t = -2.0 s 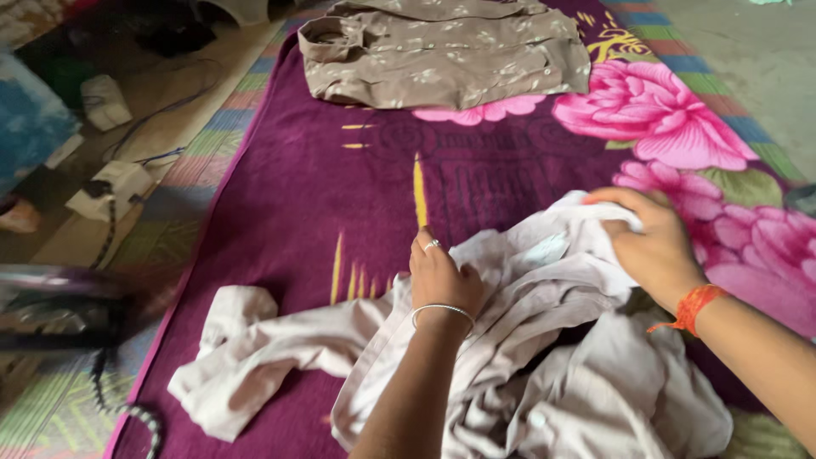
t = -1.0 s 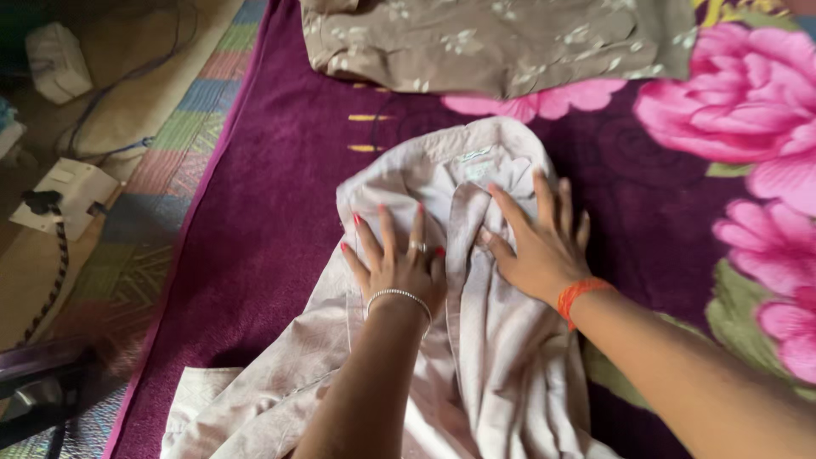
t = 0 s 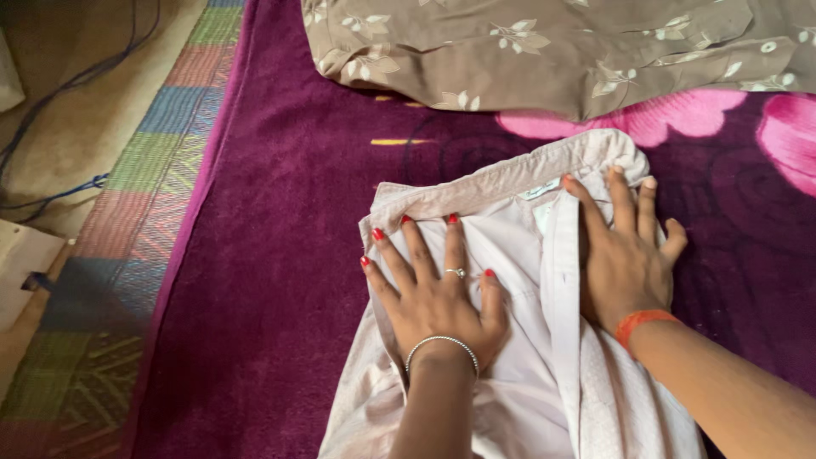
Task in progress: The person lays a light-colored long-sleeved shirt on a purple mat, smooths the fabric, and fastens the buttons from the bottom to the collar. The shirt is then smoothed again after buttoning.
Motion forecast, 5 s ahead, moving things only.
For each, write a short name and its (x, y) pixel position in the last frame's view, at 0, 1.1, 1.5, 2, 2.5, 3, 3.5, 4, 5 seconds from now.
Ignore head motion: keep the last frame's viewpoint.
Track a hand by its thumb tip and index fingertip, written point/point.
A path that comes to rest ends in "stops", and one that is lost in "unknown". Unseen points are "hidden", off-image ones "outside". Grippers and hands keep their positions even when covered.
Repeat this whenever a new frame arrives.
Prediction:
pale pink long-sleeved shirt: (523, 312) (530, 338) (552, 447) outside outside outside outside outside outside
left hand: (488, 277)/(443, 211) (496, 272)/(453, 214) (530, 420)/(465, 343) outside outside outside outside outside outside
right hand: (593, 229)/(566, 176) (567, 235)/(577, 170) (621, 450)/(622, 334) outside outside outside outside outside outside

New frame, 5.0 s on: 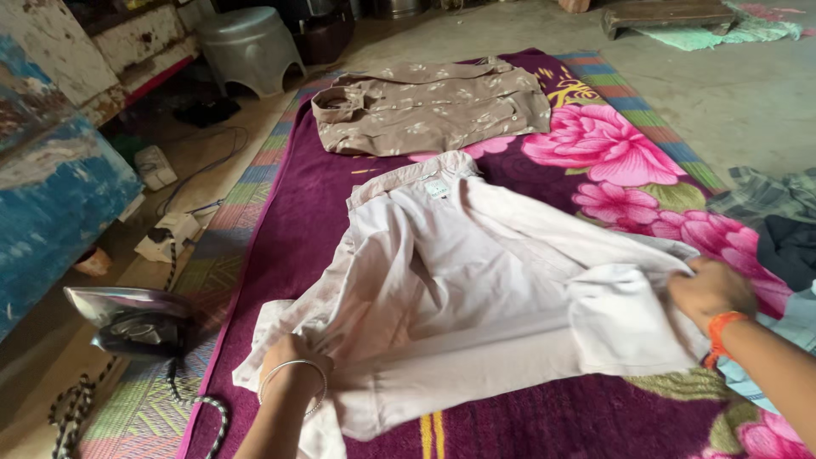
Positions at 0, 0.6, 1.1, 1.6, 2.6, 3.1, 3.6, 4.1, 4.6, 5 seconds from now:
pale pink long-sleeved shirt: (459, 287) (438, 318) (431, 311) (448, 308) (455, 307) (454, 310) (442, 317) (443, 313) (430, 323) (406, 337)
left hand: (330, 361)/(313, 351) (324, 403)/(297, 410) (329, 389)/(303, 398) (330, 391)/(306, 399) unknown
right hand: (673, 273)/(688, 265) (545, 383)/(586, 342) (550, 416)/(585, 379) (652, 404)/(604, 365) (553, 377)/(592, 342) (576, 394)/(602, 353) (553, 379)/(597, 335) (544, 373)/(591, 330) (533, 376)/(579, 338) outside/(366, 443)

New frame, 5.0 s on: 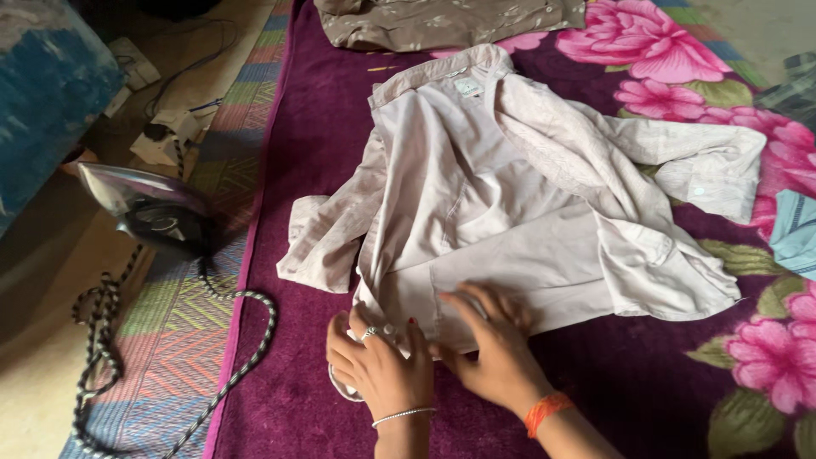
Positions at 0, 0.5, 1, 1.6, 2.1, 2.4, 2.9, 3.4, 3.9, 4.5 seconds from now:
pale pink long-sleeved shirt: (485, 198) (496, 203) (496, 196) (510, 196) (506, 192) (511, 196) (524, 199) (520, 210) (498, 217) (496, 236)
left hand: (411, 325)/(353, 309) (398, 303)/(334, 310) (430, 288)/(441, 306) (469, 331)/(432, 277) (419, 316)/(412, 313) (416, 319)/(420, 330) (412, 321)/(417, 341) (411, 324)/(412, 328) (370, 348)/(353, 351) (371, 369)/(355, 370)
right hand: (442, 350)/(446, 300) (430, 329)/(434, 324) (474, 284)/(455, 304) (511, 269)/(494, 262) (589, 259)/(576, 257) (518, 335)/(521, 271) (564, 311)/(583, 260) (612, 286)/(598, 304) (609, 332)/(610, 333) (708, 312)/(757, 317)

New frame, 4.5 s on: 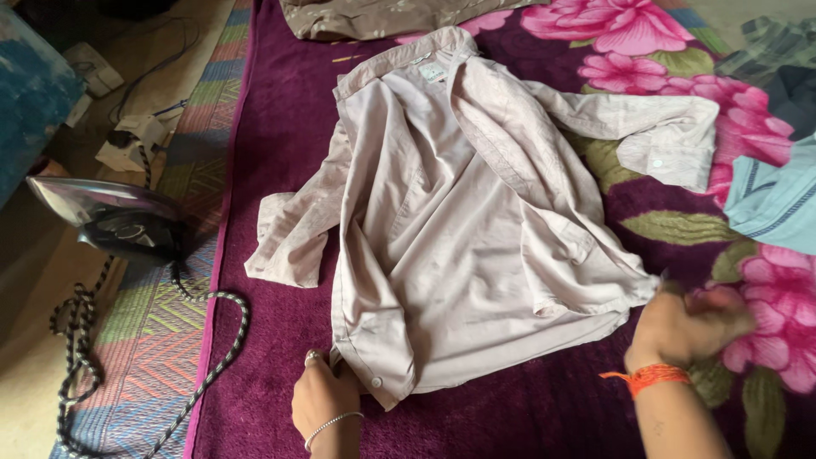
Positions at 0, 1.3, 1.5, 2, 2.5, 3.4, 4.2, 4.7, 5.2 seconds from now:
pale pink long-sleeved shirt: (453, 223) (462, 214) (455, 215) (459, 215) (467, 214) (468, 220) (456, 195) (432, 158) (447, 125)
left hand: (337, 360)/(323, 362) (343, 362)/(327, 359) (346, 365)/(328, 350) (399, 362)/(381, 341) (409, 366)/(399, 360) (413, 402)/(402, 385) (358, 189)/(358, 186) (341, 132)/(333, 127) (362, 100)/(333, 101)
right hand: (657, 284)/(701, 286) (436, 297)/(441, 300) (469, 291)/(485, 292) (431, 320)/(435, 318) (468, 306)/(493, 258) (513, 336)/(536, 315) (403, 144)/(409, 134) (409, 110)/(397, 89) (385, 112)/(383, 89)

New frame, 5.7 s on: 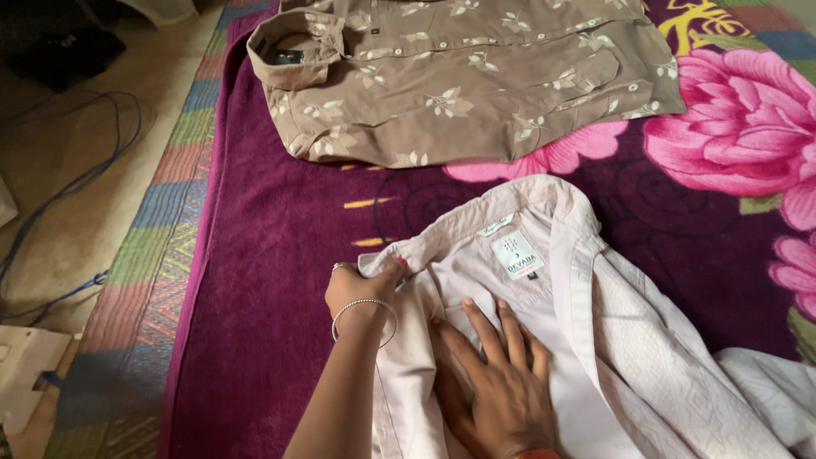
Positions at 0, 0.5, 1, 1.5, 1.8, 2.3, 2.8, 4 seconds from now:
pale pink long-sleeved shirt: (567, 357) (554, 349) (558, 411) (556, 452) (554, 456) outside outside outside
left hand: (392, 259)/(362, 270) (419, 179)/(416, 192) (395, 324)/(383, 308) (415, 431)/(354, 427) (330, 441)/(269, 405) (366, 458)/outside outside outside
right hand: (459, 386)/(443, 318) (453, 347)/(455, 295) (490, 329)/(496, 289) (513, 335)/(510, 323) (563, 300)/(563, 290) (521, 428)/(589, 421) outside outside

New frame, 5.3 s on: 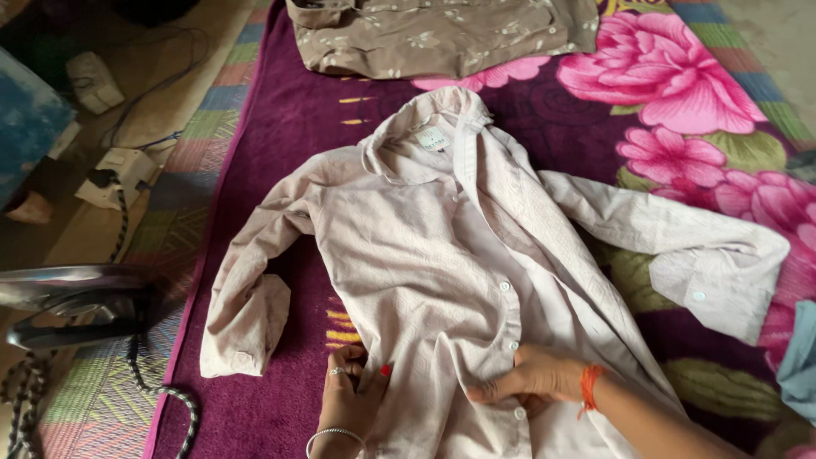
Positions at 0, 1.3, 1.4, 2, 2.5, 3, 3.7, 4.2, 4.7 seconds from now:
pale pink long-sleeved shirt: (472, 280) (463, 310) (459, 317) (464, 331) (461, 349) (472, 341) (485, 342) (473, 364) (424, 397)
left hand: (389, 371)/(363, 353) (406, 376)/(366, 348) (398, 367)/(363, 353) (377, 372)/(358, 367) (392, 390)/(364, 365) (425, 400)/(371, 353) (408, 425)/(348, 429) outside/(316, 457) outside/(271, 457)
right hand: (474, 392)/(475, 383) (451, 396)/(470, 372) (451, 401)/(467, 375) (486, 416)/(523, 405) outside/(579, 453) (509, 446)/(548, 409) (540, 448)/(563, 415) outside/(542, 442) outside

